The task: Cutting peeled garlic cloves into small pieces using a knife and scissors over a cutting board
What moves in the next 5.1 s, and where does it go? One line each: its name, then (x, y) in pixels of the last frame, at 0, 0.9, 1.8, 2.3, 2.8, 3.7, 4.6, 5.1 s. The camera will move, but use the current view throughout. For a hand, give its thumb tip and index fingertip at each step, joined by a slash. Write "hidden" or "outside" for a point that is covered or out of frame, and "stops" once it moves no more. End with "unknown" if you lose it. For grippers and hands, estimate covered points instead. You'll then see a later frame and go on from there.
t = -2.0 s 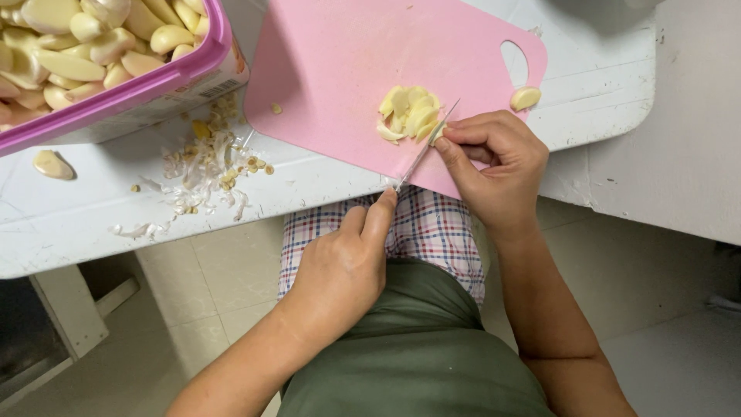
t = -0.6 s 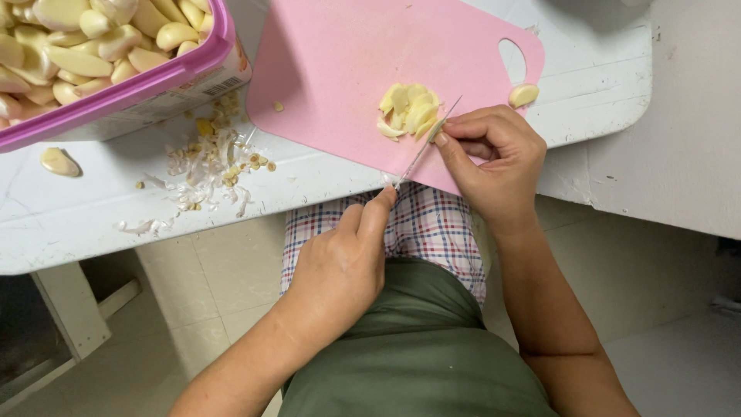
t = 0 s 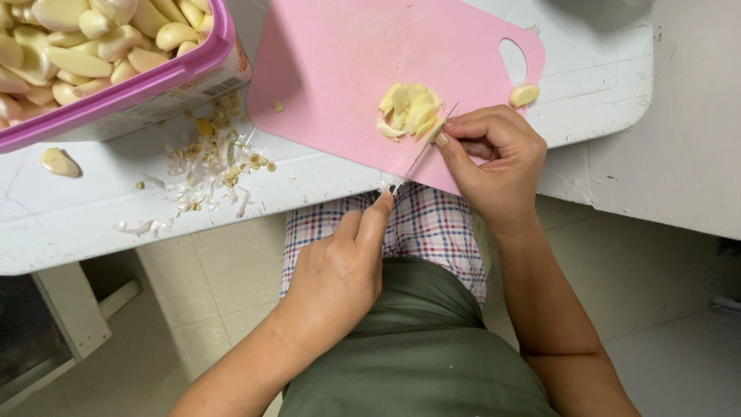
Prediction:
left hand: (367, 244)/(387, 195) (373, 238)/(391, 188) (368, 238)/(388, 189) (368, 243)/(387, 196) (370, 240)/(391, 191) (373, 227)/(394, 178) (366, 244)/(388, 196) (372, 238)/(392, 190)

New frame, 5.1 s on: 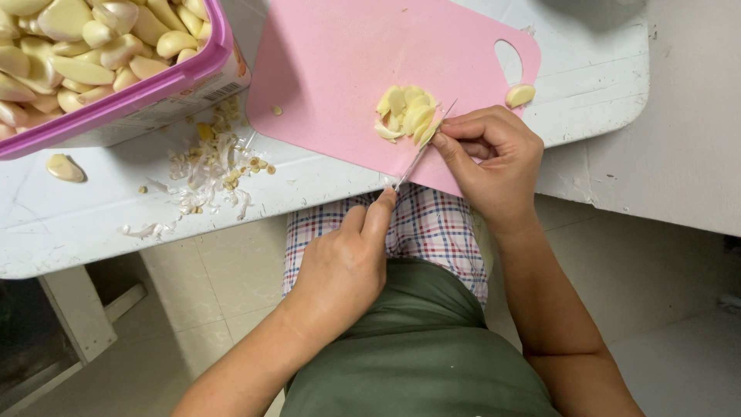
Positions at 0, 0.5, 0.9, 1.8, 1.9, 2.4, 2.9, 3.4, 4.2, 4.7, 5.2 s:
left hand: (371, 239)/(390, 191) (367, 239)/(387, 190) (373, 216)/(390, 175) (367, 242)/(386, 196) stops

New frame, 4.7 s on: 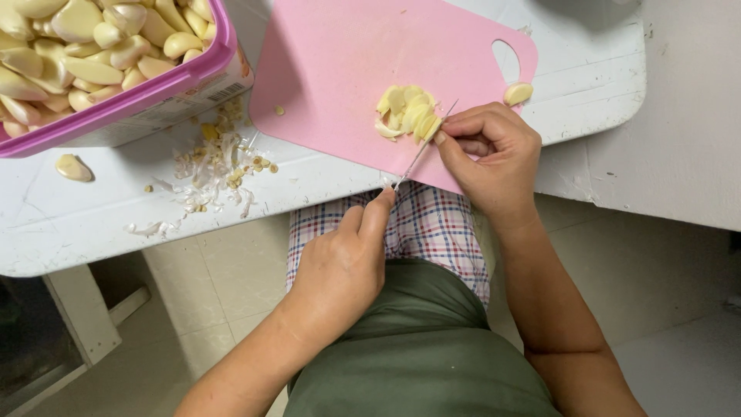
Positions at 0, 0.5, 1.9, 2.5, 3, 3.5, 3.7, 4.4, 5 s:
left hand: (367, 238)/(389, 191) (370, 237)/(390, 191) (373, 221)/(390, 177) (367, 241)/(388, 193) (376, 231)/(395, 182) (374, 238)/(392, 188) (377, 233)/(396, 183) (379, 207)/(393, 172) (370, 202)/(385, 184)
right hand: (437, 135)/(447, 128) (437, 135)/(447, 127) (438, 134)/(445, 127) (438, 136)/(447, 128) (439, 135)/(447, 126) (438, 136)/(445, 125) (440, 134)/(446, 124) (425, 141)/(439, 129) (431, 149)/(438, 139)

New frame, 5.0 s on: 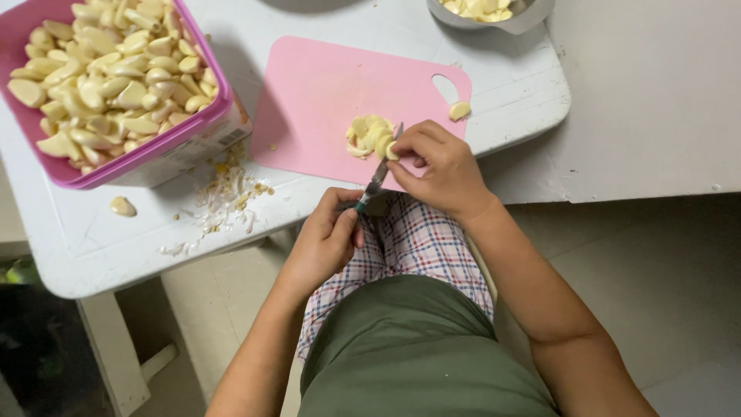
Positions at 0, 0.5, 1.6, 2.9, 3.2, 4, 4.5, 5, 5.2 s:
small knife with green handle: (374, 185) (380, 186) (434, 95) (386, 197) (382, 207) (393, 195) (395, 191) (380, 211) (362, 228)
peeled garlic clove: (460, 111) (460, 111) (460, 111) (457, 118) (430, 153) (427, 156) (429, 156) (451, 156) (446, 159)
left hand: (350, 212)/(363, 198) (362, 220)/(369, 201) (407, 139)/(420, 113) (367, 238)/(373, 213) (367, 243)/(370, 208) (368, 244)/(384, 213) (367, 244)/(384, 205) (352, 249)/(367, 225) (328, 261)/(349, 241)
right hand: (391, 161)/(393, 151) (397, 154)/(402, 142) outside (459, 124)/(451, 109) (433, 162)/(431, 143) (429, 166)/(428, 147) (428, 165)/(431, 144) (462, 164)/(451, 141) (458, 166)/(445, 142)

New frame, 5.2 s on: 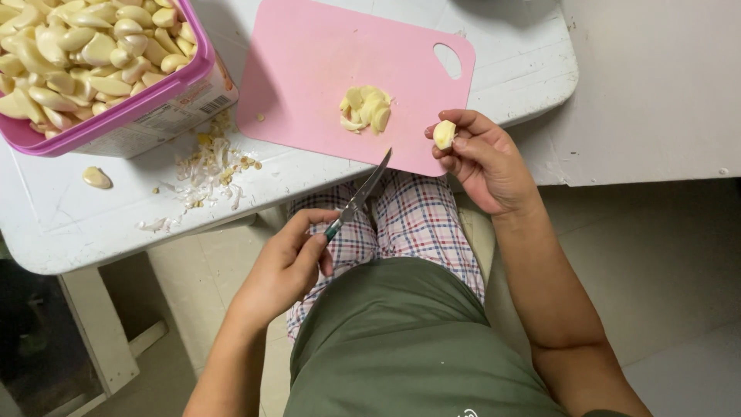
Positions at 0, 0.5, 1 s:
small knife with green handle: (353, 205) (358, 212) (260, 208)
peeled garlic clove: (443, 134) (427, 137) (416, 133)
left hand: (317, 239)/(339, 218) (332, 253)/(337, 219) (259, 257)/(252, 214)
right hand: (455, 142)/(443, 116) (442, 144)/(436, 118) (440, 135)/(435, 115)

